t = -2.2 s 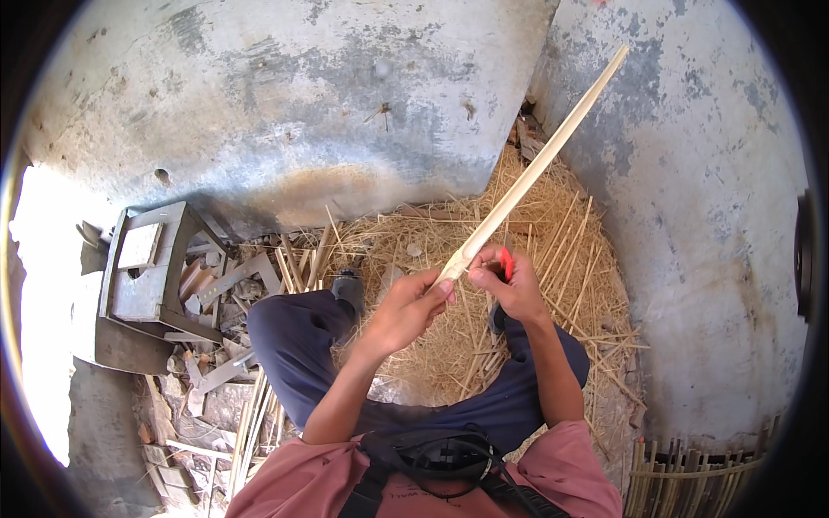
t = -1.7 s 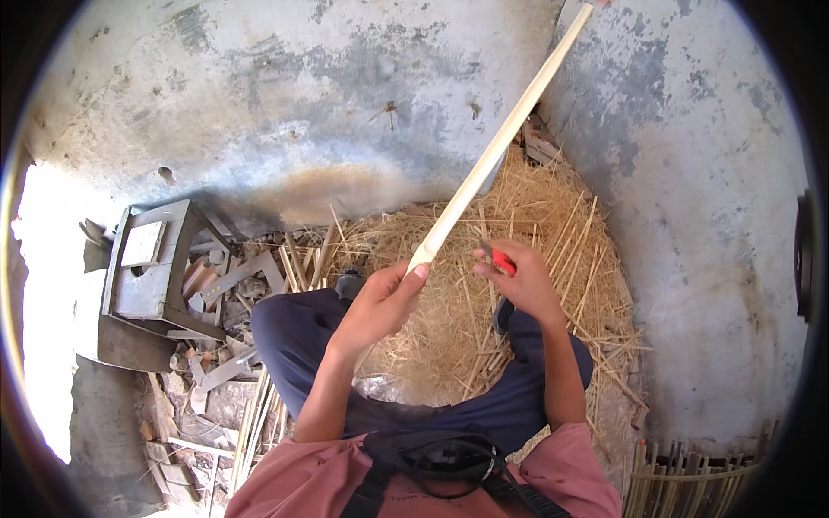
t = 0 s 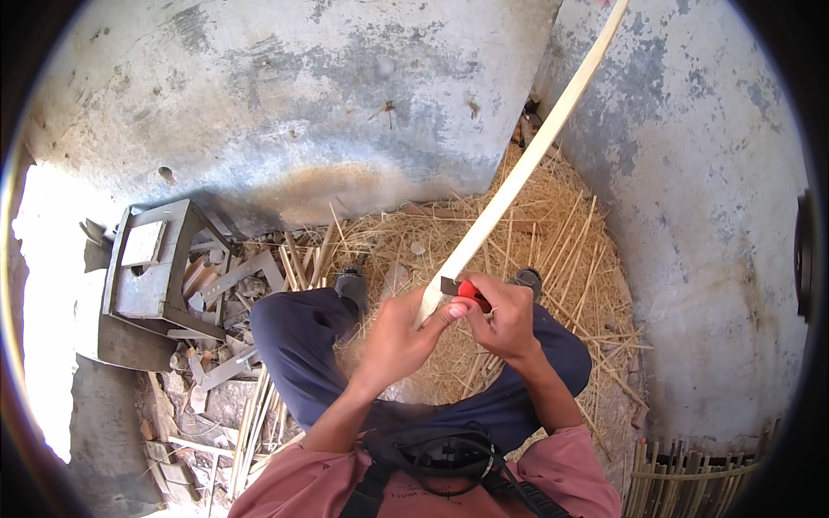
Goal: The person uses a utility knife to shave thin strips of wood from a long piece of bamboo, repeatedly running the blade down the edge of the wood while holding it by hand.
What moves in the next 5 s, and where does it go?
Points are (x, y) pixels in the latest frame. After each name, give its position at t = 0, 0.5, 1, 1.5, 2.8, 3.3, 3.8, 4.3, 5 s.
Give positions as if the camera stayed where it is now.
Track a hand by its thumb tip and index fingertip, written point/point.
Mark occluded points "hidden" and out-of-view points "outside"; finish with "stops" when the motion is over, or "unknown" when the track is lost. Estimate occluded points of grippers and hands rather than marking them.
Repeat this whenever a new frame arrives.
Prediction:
long bamboo strip: (522, 171) (530, 166) (532, 168) (508, 164) (523, 164) (515, 165) (523, 159) (508, 159) (494, 163)
red utility knife: (468, 291) (505, 287) (467, 304) (457, 296) (467, 296) (480, 274) (470, 290) (462, 284) (559, 238)
left hand: (462, 304)/(453, 303) (474, 319)/(443, 294) (472, 327)/(442, 293) (456, 316)/(431, 295) (461, 310)/(436, 290) (455, 302)/(438, 288) (459, 307)/(436, 296) (454, 303)/(436, 290) (428, 308)/(413, 312)
right hand: (453, 298)/(463, 281) (482, 298)/(482, 280) (460, 319)/(458, 297) (454, 308)/(454, 287) (460, 308)/(464, 285) (470, 284)/(477, 265) (463, 298)/(467, 278) (455, 293)/(462, 275) (549, 242)/(538, 236)

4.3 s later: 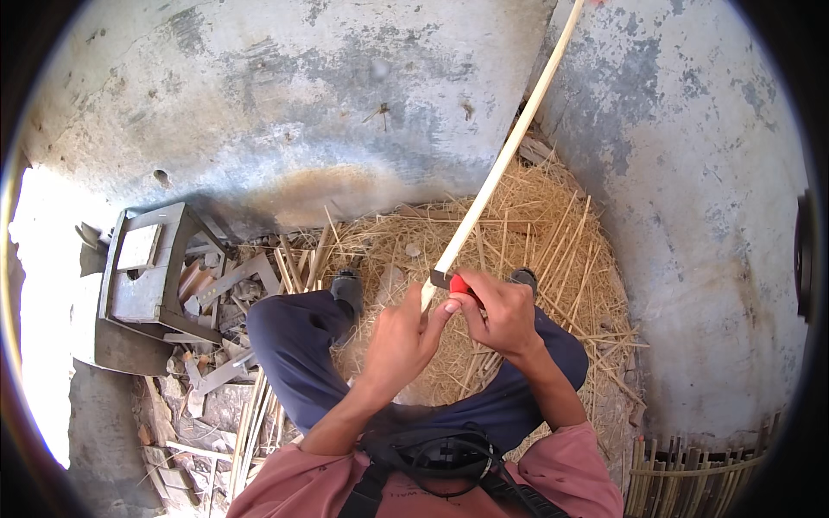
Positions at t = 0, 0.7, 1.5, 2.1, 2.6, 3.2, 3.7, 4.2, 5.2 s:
long bamboo strip: (503, 161) (489, 164) (524, 173) (517, 174) (517, 176) (511, 216) (453, 208) (463, 181) (517, 186)
red utility knife: (459, 285) (554, 238) (457, 310) (458, 305) (462, 298) (552, 207) (524, 229) (497, 249) (441, 324)
left hand: (450, 304)/(432, 291) (424, 309)/(410, 314) (456, 324)/(434, 305) (452, 314)/(438, 303) (448, 318)/(434, 305) (436, 352)/(416, 342) (387, 344)/(374, 346) (403, 325)/(386, 331) (441, 339)/(415, 324)
right hand: (451, 294)/(458, 276) (545, 242)/(533, 237) (450, 320)/(452, 301) (443, 316)/(452, 296) (455, 300)/(463, 285) (544, 210)/(544, 201) (533, 223)/(529, 221) (494, 259)/(497, 256) (434, 335)/(437, 315)

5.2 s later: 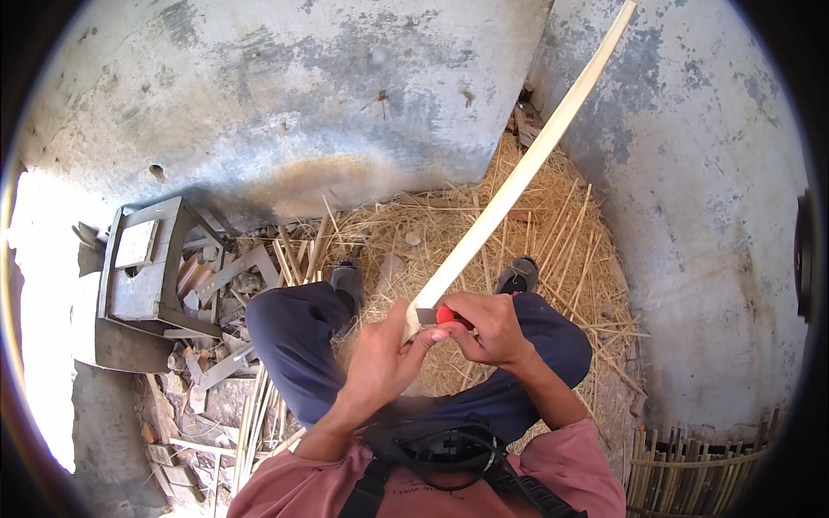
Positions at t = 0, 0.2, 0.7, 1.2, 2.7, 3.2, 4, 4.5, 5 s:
long bamboo strip: (522, 174) (518, 174) (515, 174) (509, 214) (516, 179) (510, 175) (488, 190) (455, 196) (435, 221)
red utility knife: (446, 315) (446, 313) (450, 306) (548, 207) (443, 318) (443, 314) (486, 245) (507, 154) (524, 104)
left hand: (445, 330)/(419, 315) (444, 326)/(422, 312) (441, 321)/(425, 308) (427, 354)/(405, 345) (442, 334)/(419, 319) (439, 328)/(427, 312) (417, 339)/(404, 329) (397, 348)/(384, 348) (372, 357)/(366, 360)
right hand: (438, 326)/(441, 306) (438, 323)/(442, 303) (440, 315)/(449, 296) (540, 209)/(538, 205) (436, 326)/(442, 311) (438, 320)/(443, 301) (466, 260)/(475, 248) (501, 159)/(501, 155) (524, 99)/(521, 102)

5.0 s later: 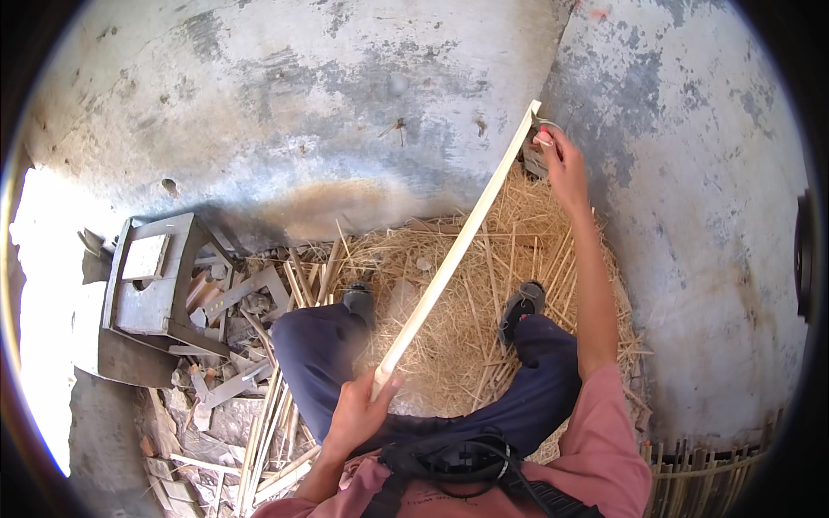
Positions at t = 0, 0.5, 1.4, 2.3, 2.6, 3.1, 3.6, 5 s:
long bamboo strip: (459, 247) (411, 226) (476, 227) (475, 255) (470, 251) (464, 239) (468, 241) (472, 226)
red utility knife: (541, 136) (525, 196) (534, 232) (519, 238) (521, 241) (469, 277) (462, 282) (459, 275)
left hand: (397, 378)/(389, 381) (357, 375)/(351, 402) (454, 250)/(472, 281) (453, 292)/(469, 287) (459, 288)/(471, 278) (465, 297)/(465, 268) (464, 293)/(462, 272) (460, 281)/(453, 275)
right hand: (542, 131)/(537, 134) (517, 186)/(507, 196) (522, 220)/(505, 212) (489, 237)/(494, 226) (492, 240)/(499, 229) (462, 290)/(466, 273) (460, 296)/(464, 277) (459, 284)/(460, 272)

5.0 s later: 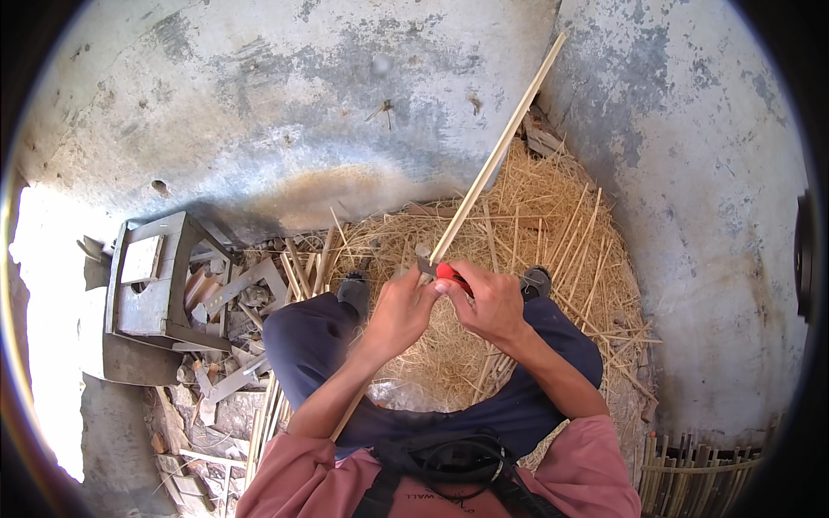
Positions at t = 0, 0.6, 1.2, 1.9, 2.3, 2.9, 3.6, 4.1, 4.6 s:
long bamboo strip: (459, 218) (462, 210) (477, 225) (442, 232) (470, 238) (478, 235) (481, 235) (496, 230) (476, 201)
red utility knife: (446, 272) (450, 266) (523, 197) (498, 239) (497, 256) (499, 258) (500, 260) (511, 254) (491, 280)
left hand: (445, 280)/(439, 271) (446, 274)/(430, 275) (432, 320)/(419, 327) (397, 301)/(406, 336) (417, 304)/(421, 346) (423, 308)/(439, 337) (434, 319)/(437, 339) (443, 326)/(441, 332) (439, 332)/(423, 318)
right hand: (446, 282)/(447, 268) (450, 275)/(453, 265) (518, 201)/(520, 199) (483, 243)/(475, 234) (459, 268)/(458, 252) (459, 269)/(461, 250) (463, 272)/(466, 245) (476, 266)/(475, 239) (466, 292)/(460, 269)

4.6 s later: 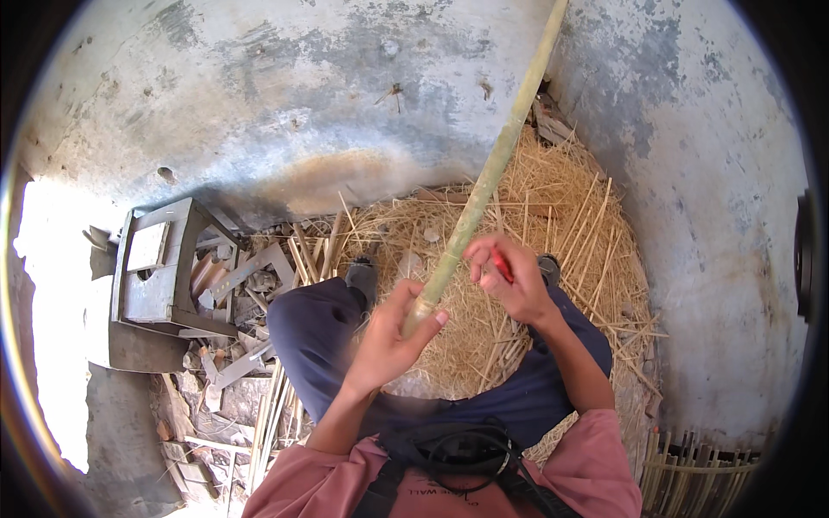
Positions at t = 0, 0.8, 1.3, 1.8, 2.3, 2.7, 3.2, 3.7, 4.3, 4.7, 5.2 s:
long bamboo strip: (486, 184) (482, 173) (482, 172) (477, 174) (478, 172) (480, 165) (489, 172) (488, 184) (490, 240) (475, 231) (490, 194)
red utility knife: (500, 264) (446, 307) (446, 306) (443, 303) (444, 301) (448, 291) (478, 253) (493, 235) (567, 145) (522, 231) (470, 296)
left hand: (447, 317)/(431, 303) (457, 328)/(420, 285) (454, 326)/(427, 275) (451, 319)/(432, 275) (450, 317)/(434, 273) (450, 306)/(434, 277) (450, 306)/(431, 278) (437, 320)/(425, 296) (426, 367)/(418, 344) (422, 352)/(412, 324) (455, 345)/(435, 291)
right hand: (474, 276)/(469, 253) (438, 325)/(444, 305) (438, 321)/(440, 303) (435, 317)/(441, 303) (435, 314)/(442, 298) (435, 305)/(445, 287) (462, 265)/(474, 254) (479, 245)/(489, 236) (563, 140)/(551, 143) (529, 196)/(504, 205) (462, 309)/(461, 297)

